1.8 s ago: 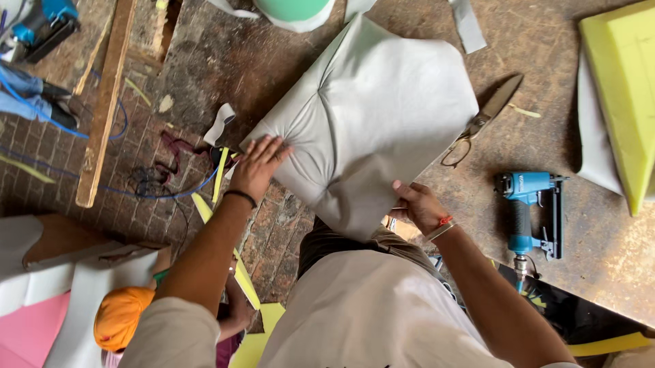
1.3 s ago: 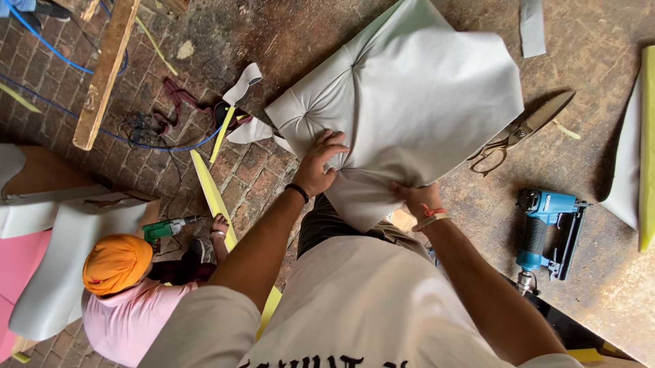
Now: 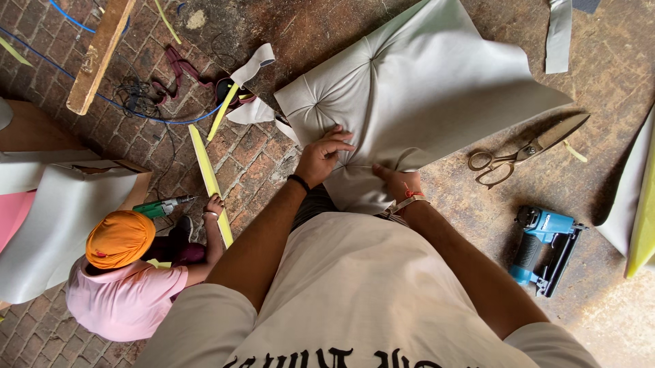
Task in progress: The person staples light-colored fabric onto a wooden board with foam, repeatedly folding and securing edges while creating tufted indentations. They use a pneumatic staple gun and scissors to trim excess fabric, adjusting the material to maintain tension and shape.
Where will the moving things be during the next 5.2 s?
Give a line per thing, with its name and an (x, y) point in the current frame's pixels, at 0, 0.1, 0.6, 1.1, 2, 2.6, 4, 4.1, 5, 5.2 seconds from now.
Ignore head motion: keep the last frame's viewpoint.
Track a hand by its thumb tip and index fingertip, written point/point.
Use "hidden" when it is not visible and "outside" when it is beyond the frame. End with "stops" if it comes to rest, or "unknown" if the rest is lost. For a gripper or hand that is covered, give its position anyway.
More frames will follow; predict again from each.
light gray fabric-covered tufted panel: (401, 102) (402, 100) (401, 99) (399, 104) (382, 94) (375, 111) (393, 125) stops
left hand: (344, 150)/(356, 148) (343, 149)/(353, 149) (325, 160)/(328, 143) (325, 138)/(318, 143) (323, 123)/(318, 126) (326, 116)/(321, 122) (322, 125)/(318, 125) (318, 128)/(313, 125) (326, 172)/(323, 156) (330, 192)/(324, 156)
right hand: (370, 163)/(381, 170) (375, 160)/(387, 164) (372, 159)/(386, 168) (373, 157)/(378, 158) (371, 120)/(370, 111) (315, 106)/(302, 103) (358, 95)/(355, 89) (371, 117)/(370, 111) (380, 143)/(381, 134) (383, 149)/(384, 140)

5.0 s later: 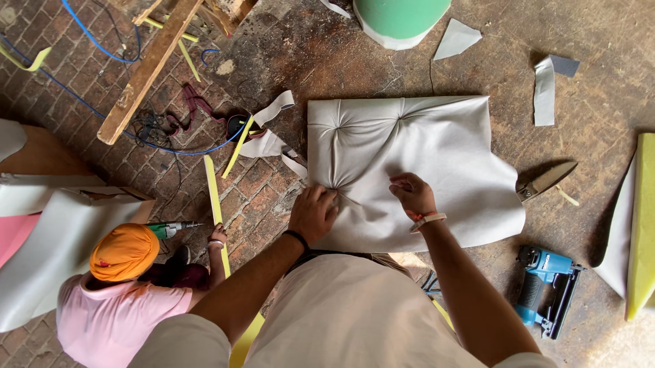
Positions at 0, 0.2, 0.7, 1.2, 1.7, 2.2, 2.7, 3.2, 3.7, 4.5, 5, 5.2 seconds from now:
light gray fabric-covered tufted panel: (401, 169) (402, 168) (402, 165) (403, 161) (405, 157) (403, 160) (402, 161) (402, 162) (414, 153) (406, 162) (418, 137) (408, 123)
left hand: (334, 209)/(332, 194) (338, 229)/(333, 194) (337, 229)/(333, 192) (338, 231)/(335, 191) (340, 229)/(335, 187) (325, 217)/(336, 189) (328, 225)/(343, 191) (333, 223)/(342, 188) (330, 213)/(343, 187) (325, 234)/(308, 187) (330, 157)/(337, 139) (339, 127)/(315, 88)
right hand: (387, 184)/(388, 175) (390, 190)/(391, 181) (392, 197)/(391, 187) (393, 192)/(393, 184) (393, 188)/(394, 183) (394, 194)/(394, 188) (395, 198)/(394, 191) (395, 195)/(395, 190) (395, 194)/(395, 188) (383, 203)/(399, 173) (355, 142)/(347, 115) (343, 113)/(340, 89)

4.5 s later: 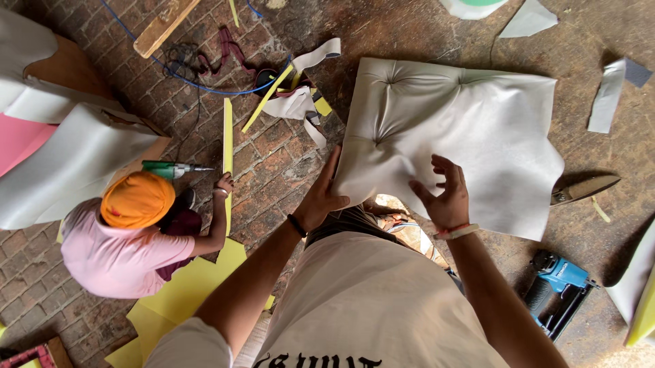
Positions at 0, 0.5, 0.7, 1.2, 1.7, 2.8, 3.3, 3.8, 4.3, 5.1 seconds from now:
light gray fabric-covered tufted panel: (445, 143) (478, 109) (472, 91) (444, 58) (456, 29) (624, 21) (499, 8) (480, 28) (487, 23) (455, 18)
blue pneumatic staple gun: (558, 288) (558, 288) (558, 288) (558, 288) (558, 288) (558, 288) (558, 288) (558, 288) (654, 183) (629, 47)
left hand: (344, 200)/(336, 150) (374, 115)/(386, 99) (394, 84)/(379, 35) (411, 55)/(405, 36) (439, 19)/outside outside outside outside outside outside
right hand: (410, 182)/(433, 154) (412, 100)/(412, 66) (407, 65)/(410, 37) outside (403, 41)/outside outside (608, 50)/(612, 45) (541, 239)/(562, 243) (537, 207)/(584, 169) (498, 135)/(521, 112)

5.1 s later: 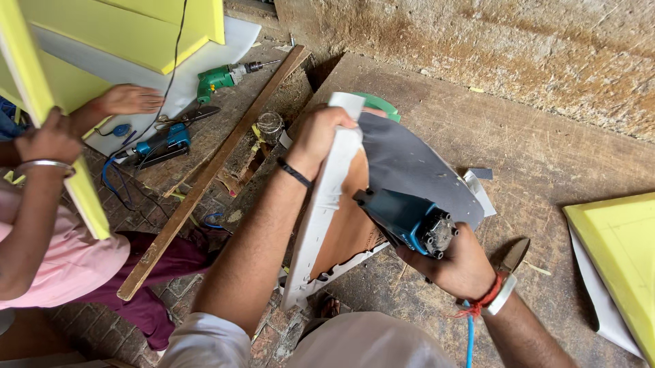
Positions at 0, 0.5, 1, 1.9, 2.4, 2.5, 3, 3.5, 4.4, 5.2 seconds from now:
light gray fabric-covered tufted panel: (348, 204) (327, 239) (326, 243) (356, 262) (360, 261) (358, 262) (361, 269) (363, 270) (369, 274) (352, 245)
blue pneumatic staple gun: (407, 220) (510, 290) (501, 305) stops
left hand: (349, 122)/(366, 123) (220, 210)/(236, 235) (205, 219)/(226, 218) (312, 275)/(313, 269) (349, 250)/(354, 238) (349, 250)/(354, 239) (357, 260)/(366, 255) (338, 270)/(344, 255) (323, 288)/(342, 306) (348, 227)/(358, 222)
right hand: (405, 256)/(410, 237) (487, 301)/(506, 286) (431, 297)/(421, 297) (379, 269)/(368, 273) (386, 278)/(373, 269) (387, 276)/(375, 268) (367, 273)/(366, 276) (360, 281)/(377, 284) (382, 251)/(385, 238) (354, 227)/(359, 222)

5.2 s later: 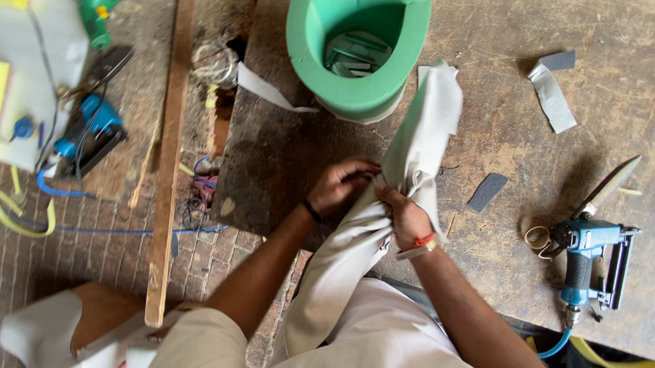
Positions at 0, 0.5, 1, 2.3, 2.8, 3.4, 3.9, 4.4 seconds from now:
light gray fabric-covered tufted panel: (379, 210) (412, 228) (384, 233) (364, 229) (358, 226) (362, 228) (398, 235) (400, 235)
blue pneumatic staple gun: (594, 258) (594, 258) (594, 258) (590, 259) (453, 257) (450, 248) (483, 228) (504, 242)
left hand: (366, 180)/(378, 171) (433, 192)/(436, 193) (405, 198)/(407, 204) (377, 211)/(365, 194) (377, 212)/(361, 197) (386, 213)/(369, 204) (340, 298)/(335, 223) (334, 281)/(346, 259)
right hand: (378, 191)/(382, 176) (429, 192)/(428, 187) (405, 215)/(406, 207) (543, 262)/(611, 249) (430, 260)/(437, 267) (430, 252)/(437, 260) (469, 248)/(489, 239) (382, 279)/(393, 220)

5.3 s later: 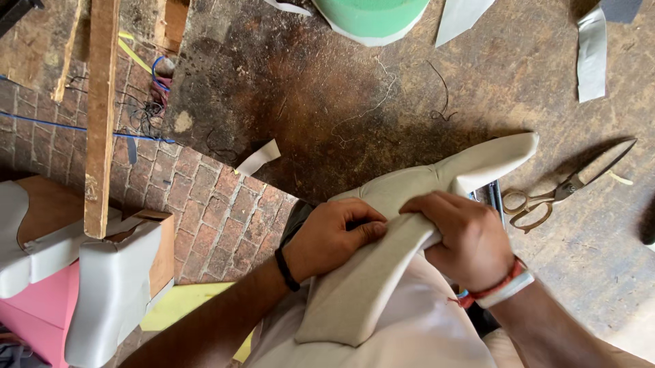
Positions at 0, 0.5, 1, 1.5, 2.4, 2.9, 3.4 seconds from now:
light gray fabric-covered tufted panel: (404, 215) (411, 209) (414, 214) (402, 208) (350, 164) (355, 162) (354, 155)
blue pneumatic staple gun: (491, 199) (491, 199) (491, 199) (491, 199) (491, 199) (477, 208) (376, 209)
left hand: (381, 234)/(383, 225) (389, 221)/(386, 223) (388, 226)/(380, 216) (375, 203)/(376, 201) (316, 171)/(302, 164) (317, 172)/(302, 161) (316, 179)/(304, 164)
right hand: (412, 229)/(409, 209) (428, 231)/(409, 210) (431, 261)/(413, 234) (405, 228)/(418, 222) (395, 216)/(394, 200) (444, 229)/(477, 209) (369, 229)/(381, 227)

